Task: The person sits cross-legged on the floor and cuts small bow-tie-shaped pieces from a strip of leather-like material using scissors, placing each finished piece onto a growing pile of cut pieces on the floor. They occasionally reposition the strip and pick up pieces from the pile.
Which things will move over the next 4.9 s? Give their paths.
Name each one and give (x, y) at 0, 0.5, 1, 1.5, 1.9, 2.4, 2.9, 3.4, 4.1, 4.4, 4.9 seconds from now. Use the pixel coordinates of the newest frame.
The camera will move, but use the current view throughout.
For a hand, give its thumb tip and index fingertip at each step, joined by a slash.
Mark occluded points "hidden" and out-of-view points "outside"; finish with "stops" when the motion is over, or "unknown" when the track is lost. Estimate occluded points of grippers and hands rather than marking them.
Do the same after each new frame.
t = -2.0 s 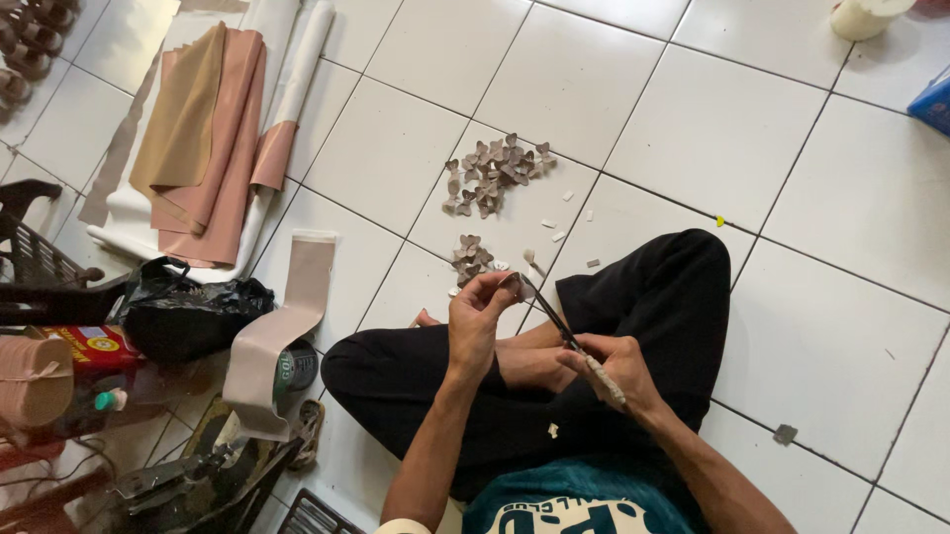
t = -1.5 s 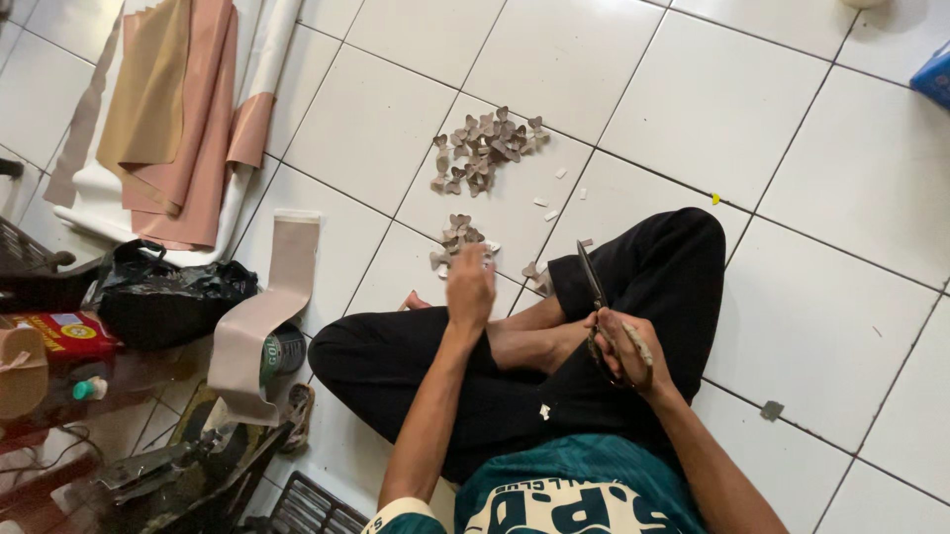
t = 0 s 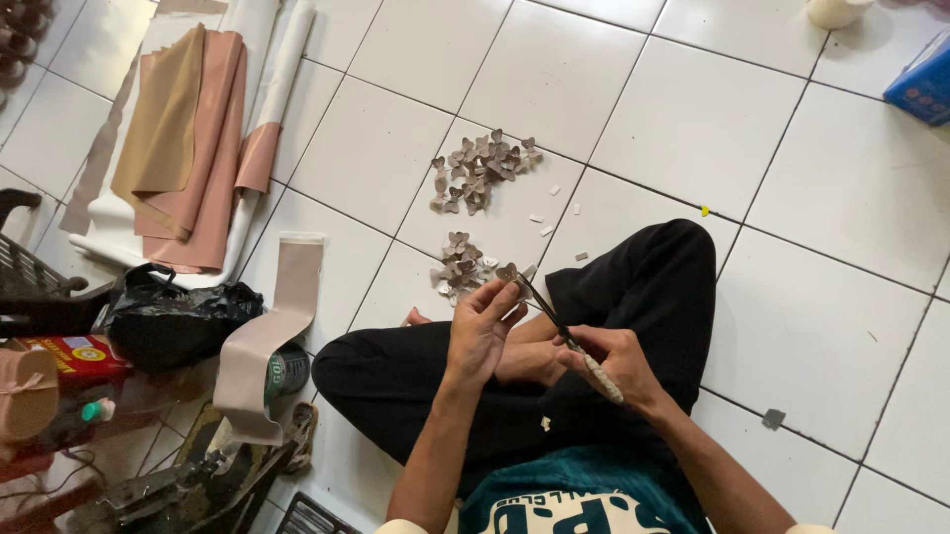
metal scissors with wrapped handles: (566, 334) (572, 334) (611, 316) (608, 299) (577, 290) (605, 278) (598, 279) (592, 279) (550, 343) (554, 342) (591, 286)
taupe bow-shaped piece: (509, 276) (509, 278) (545, 318) (534, 320) (502, 313) hidden hidden hidden hidden hidden hidden
taupe bow-shaped piece: hidden hidden hidden hidden hidden hidden hidden (498, 237) (486, 277) (497, 279) (528, 292)
taupe bow-shaped piece: hidden hidden hidden hidden hidden hidden hidden (488, 218) (508, 264) (516, 249) (516, 249)
left hand: (509, 290)/(513, 282) (510, 289)/(515, 281) (550, 325)/(551, 308) (539, 327)/(545, 304) (526, 314)/(515, 291) (498, 278)/(500, 240) (495, 204)/(480, 190) (496, 244)/(493, 238) (486, 291)/(490, 287) (492, 292)/(497, 287) (523, 298)/(529, 289)
right hand: (559, 357)/(558, 345) (559, 351)/(568, 343) (568, 324)/(583, 302) (566, 319)/(576, 300) (546, 307)/(555, 289) (585, 290)/(588, 282) (582, 288)/(582, 282) (576, 289)/(576, 283) (543, 358)/(540, 346) (543, 358)/(544, 344) (551, 311)/(560, 294)

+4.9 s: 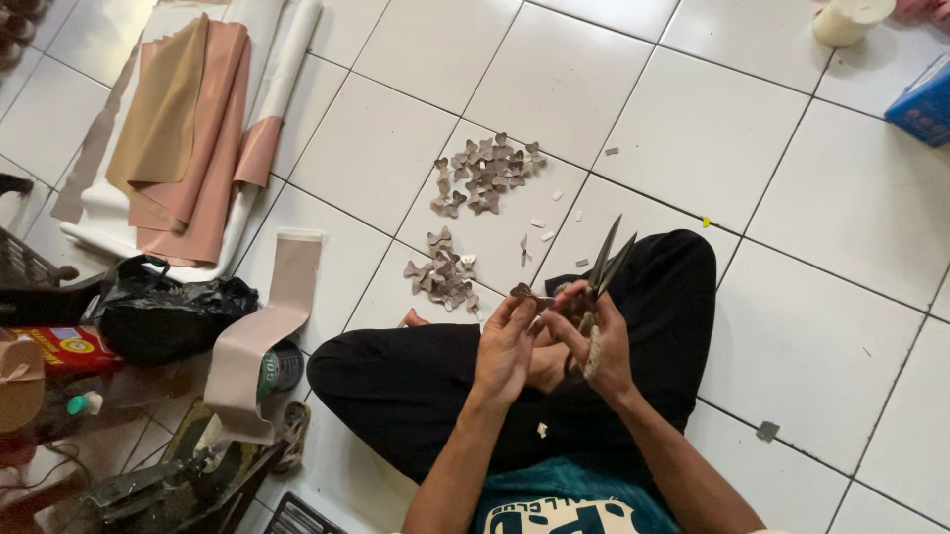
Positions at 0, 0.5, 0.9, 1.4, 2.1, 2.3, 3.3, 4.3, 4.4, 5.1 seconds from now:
metal scissors with wrapped handles: (592, 294) (593, 312) (631, 291) (630, 291) (611, 298) (573, 305) (561, 336) (603, 273) (600, 275) (576, 283)
taupe bow-shaped piece: (528, 297) (535, 321) (416, 272) hidden hidden hidden hidden hidden hidden hidden
taupe bow-shaped piece: (524, 248) (524, 248) (524, 248) (519, 248) (512, 249) (496, 258) (469, 297) (392, 264) (392, 262) hidden
left hand: (524, 303)/(529, 294) (535, 325)/(542, 321) (456, 281)/(422, 267) (540, 249)/(541, 242) (509, 255)/(502, 243) (499, 264)/(500, 257) (494, 289)/(504, 282) (442, 258)/(438, 246) (436, 263)/(414, 241) (461, 195)/(450, 189)
right hand: (551, 317)/(561, 301) (553, 330)/(561, 313) (602, 303)/(610, 295) (601, 301)/(608, 296) (581, 310)/(589, 303) (549, 315)/(553, 305) (554, 356)/(559, 349) (598, 273)/(592, 294) (600, 278)/(594, 298) (575, 278)/(568, 304)

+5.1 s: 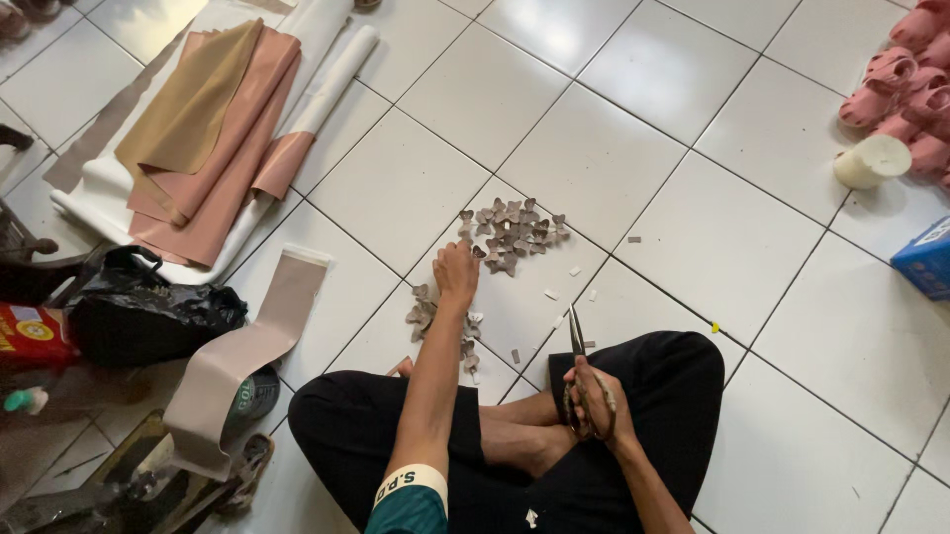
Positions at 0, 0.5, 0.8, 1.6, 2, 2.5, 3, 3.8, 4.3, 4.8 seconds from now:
metal scissors with wrapped handles: (580, 363) (576, 360) (557, 396) (554, 416) (556, 417) (579, 397) (602, 389) (564, 413) stops
taupe bow-shaped piece: hidden (486, 285) (497, 309) (497, 338) (506, 349) (468, 323) (423, 300) hidden hidden hidden
taupe bow-shaped piece: hidden (507, 297) (528, 354) (546, 406) (550, 418) (550, 418) (550, 418) (560, 404) (568, 444) (541, 414)
left hand: (480, 249)/(470, 241) (481, 287)/(481, 280) (486, 312)/(492, 297) (495, 348)/(496, 331) (503, 356)/(502, 333) (464, 332)/(465, 323) (442, 318)/(417, 296) (506, 350)/(511, 338) (509, 368)/(515, 356) (499, 359)/(502, 354)
right hand: (581, 359)/(568, 382) (576, 358)/(564, 380) (549, 407)/(548, 414) (543, 436)/(539, 428) (545, 442)/(546, 429) (572, 409)/(572, 425) (597, 396)/(586, 412) (554, 432)/(557, 420) (548, 447)/(553, 434) (551, 429)/(562, 438)

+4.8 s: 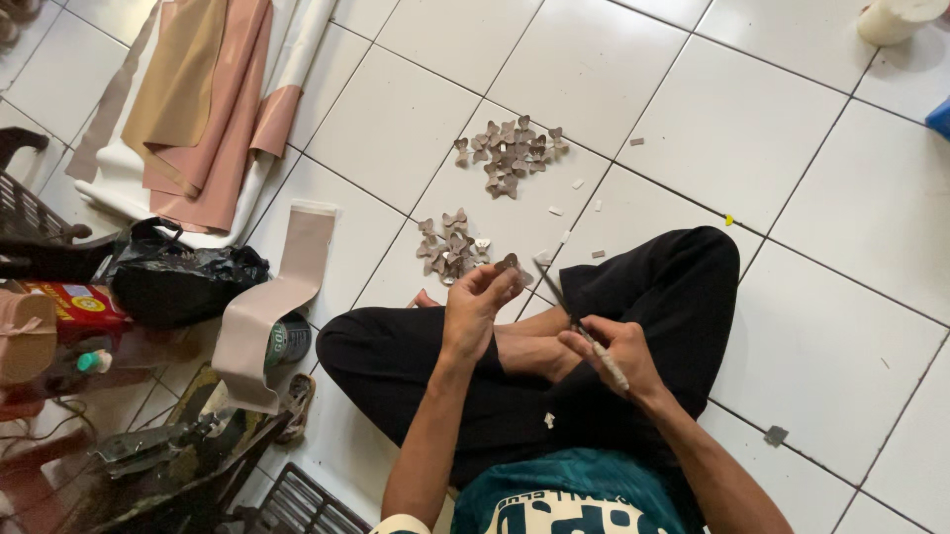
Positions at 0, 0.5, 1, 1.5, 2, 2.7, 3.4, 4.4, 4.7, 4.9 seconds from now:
metal scissors with wrapped handles: (576, 325) (620, 292) (636, 333) (577, 328) (566, 319) (572, 333) (606, 310) (572, 327) (573, 332) (581, 330)
taupe bow-shaped piece: (512, 270) (428, 218) hidden hidden hidden hidden hidden hidden hidden hidden
taupe bow-shaped piece: hidden hidden hidden (514, 228) (511, 250) (519, 266) (444, 255) hidden hidden hidden
taupe bow-shaped piece: hidden hidden hidden hidden (539, 250) (542, 253) (542, 253) (514, 265) stops
left hand: (506, 274)/(509, 271) (445, 240)/(430, 216) (506, 182)/(510, 175) (509, 232)/(508, 216) (512, 267)/(515, 251) (515, 276)/(517, 263) (448, 264)/(430, 251) (514, 271)/(520, 269) (518, 276)/(521, 272) (511, 273)/(513, 268)
right hand: (565, 335)/(577, 343) (634, 286)/(604, 310) (664, 323)/(615, 343) (576, 335)/(564, 344) (561, 337)/(555, 330) (564, 350)/(559, 340) (602, 317)/(593, 336) (563, 349)/(567, 333) (562, 353)/(568, 343) (567, 343)/(578, 345)

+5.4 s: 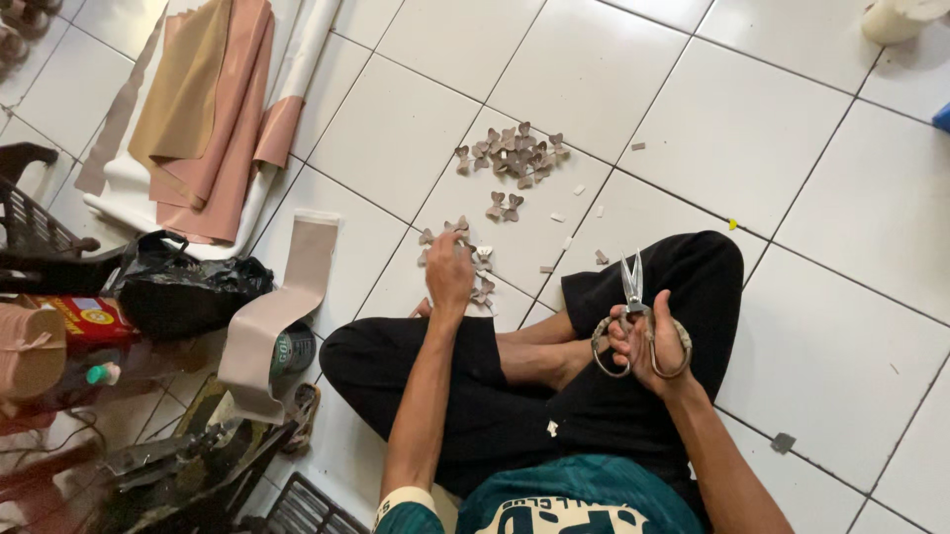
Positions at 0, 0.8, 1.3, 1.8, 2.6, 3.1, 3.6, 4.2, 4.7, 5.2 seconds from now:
metal scissors with wrapped handles: (634, 306) (571, 322) (575, 330) (608, 310) (597, 321) (582, 327) (601, 317) (612, 297) (591, 282) (588, 281)
taupe bow-shaped piece: (496, 205) (526, 248) (522, 267) (454, 254) hidden hidden hidden hidden hidden hidden
taupe bow-shaped piece: (514, 208) (545, 237) (544, 257) (544, 257) (537, 254) (537, 269) (507, 256) hidden hidden hidden
left hand: (468, 243)/(457, 227) (518, 253)/(519, 244) (521, 275)/(522, 267) (465, 262)/(453, 249) (535, 257)/(536, 249) (534, 275)/(536, 266) (510, 265)/(509, 259) (479, 202)/(468, 188) (512, 160)/(503, 150) (505, 215)/(498, 213)
right hand: (670, 291)/(614, 314) (570, 334)/(563, 336) (563, 346)/(566, 336) (616, 316)/(596, 337) (592, 328)/(584, 335) (572, 349)/(578, 335) (594, 324)/(597, 335) (610, 303)/(600, 323) (587, 283)/(581, 307) (582, 285)/(579, 305)

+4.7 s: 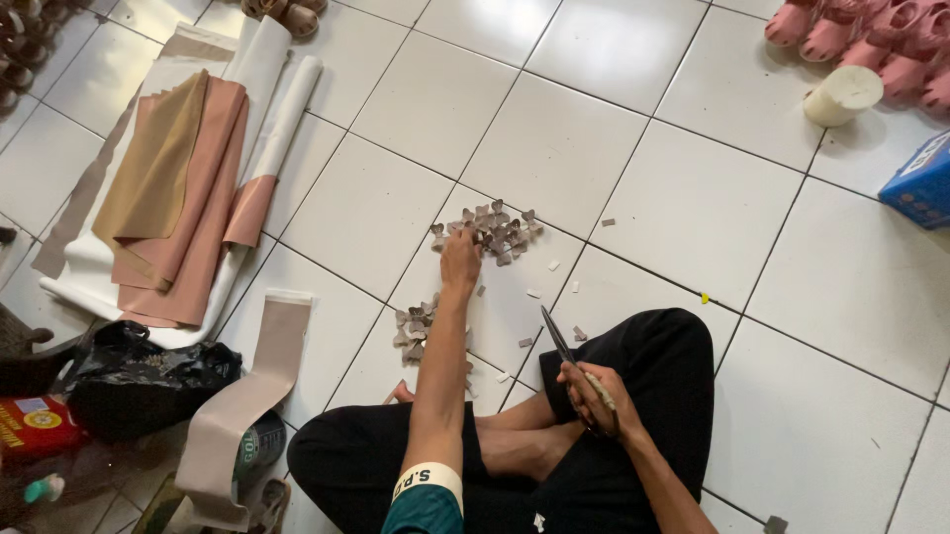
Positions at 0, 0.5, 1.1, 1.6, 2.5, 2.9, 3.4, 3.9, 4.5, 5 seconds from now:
metal scissors with wrapped handles: (570, 360) (567, 360) (537, 418) (542, 426) (584, 394) (559, 414) (553, 429) (603, 381) (610, 367) (567, 394)
taupe bow-shaped piece: hidden (470, 287) (471, 365) (481, 367) hidden hidden hidden hidden hidden hidden
taupe bow-shaped piece: hidden (485, 289) (486, 377) hidden hidden (490, 355) (492, 370) (410, 336) hidden hidden
taupe bow-shaped piece: hidden hidden hidden hidden hidden hidden hidden hidden (510, 248) (503, 324)
taupe bow-shaped piece: hidden hidden hidden hidden hidden hidden hidden hidden (523, 250) (529, 302)
left hand: (486, 236)/(478, 226) (481, 293)/(474, 291) (468, 370)/(474, 361) (485, 383)/(478, 354) (502, 383)/(499, 370) (492, 367)/(492, 350) (494, 381)/(495, 367) (415, 336)/(406, 326) (515, 247)/(500, 241) (509, 328)/(509, 316)
right hand: (566, 363)/(562, 386) (561, 365)/(560, 384) (535, 437)/(529, 428) (534, 452)/(538, 437) (582, 398)/(572, 415) (551, 435)/(552, 417) (545, 456)/(546, 441) (603, 388)/(593, 407) (610, 373)/(592, 384) (560, 409)/(559, 403)

